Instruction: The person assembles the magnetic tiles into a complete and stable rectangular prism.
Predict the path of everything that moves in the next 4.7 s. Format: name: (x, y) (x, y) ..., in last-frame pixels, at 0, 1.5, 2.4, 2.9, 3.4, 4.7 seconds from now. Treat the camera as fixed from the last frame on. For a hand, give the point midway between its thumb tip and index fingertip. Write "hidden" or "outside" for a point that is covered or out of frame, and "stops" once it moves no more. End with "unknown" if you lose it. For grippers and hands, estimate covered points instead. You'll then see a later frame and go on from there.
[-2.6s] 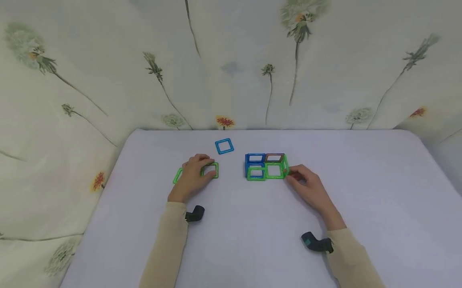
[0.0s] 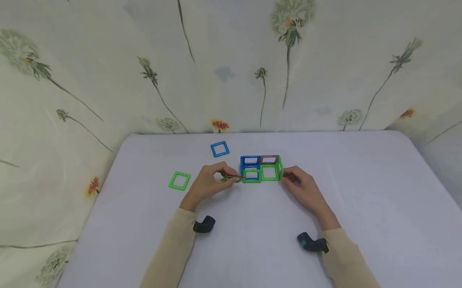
green square magnetic tile: (231, 178) (267, 176) stops
left hand: (244, 178) (274, 174) (280, 175) (281, 174) (280, 174) (276, 174)

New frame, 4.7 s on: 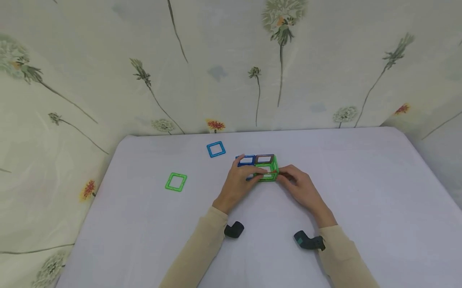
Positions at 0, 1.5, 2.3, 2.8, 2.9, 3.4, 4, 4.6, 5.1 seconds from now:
left hand: (272, 173) (270, 172) (270, 172) (250, 162) (242, 160) (211, 161) (198, 168) (192, 171) (192, 173)

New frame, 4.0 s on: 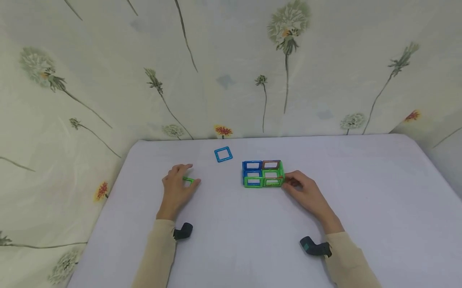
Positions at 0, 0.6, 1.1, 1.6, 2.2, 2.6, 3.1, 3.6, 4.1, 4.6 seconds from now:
green square magnetic tile: (185, 185) (185, 184) (184, 184) (183, 181) (199, 174) (208, 168) (228, 162) (248, 163) (256, 166) (261, 167)
left hand: (206, 171) (200, 174) (200, 177) (200, 175) (214, 169) (224, 165) (243, 160) (262, 162) (269, 165) (275, 168)

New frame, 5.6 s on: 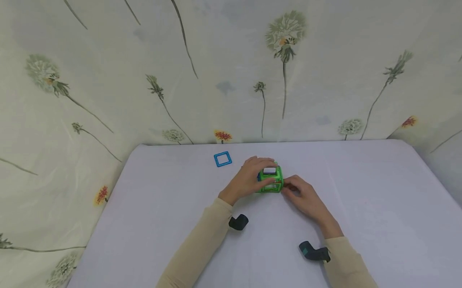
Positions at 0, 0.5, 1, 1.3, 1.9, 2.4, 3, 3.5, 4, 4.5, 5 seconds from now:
left hand: (284, 173) (285, 174) (285, 174) (285, 175) (285, 176) (280, 171) (255, 161) (244, 162) (236, 161) (233, 162) (232, 164)

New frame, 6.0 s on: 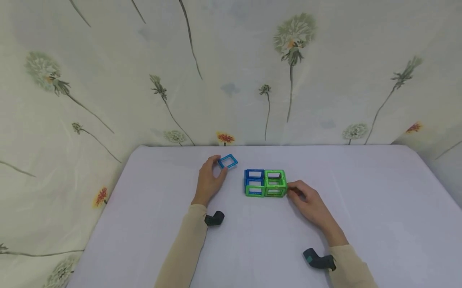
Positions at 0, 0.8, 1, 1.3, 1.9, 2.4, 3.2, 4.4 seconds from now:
light blue square magnetic tile: (228, 162) (241, 166) (242, 167) (244, 169) (250, 172) (251, 174) (253, 176) (254, 177)
left hand: (233, 162) (244, 166) (245, 168) (247, 169) (255, 176) (256, 178) stops

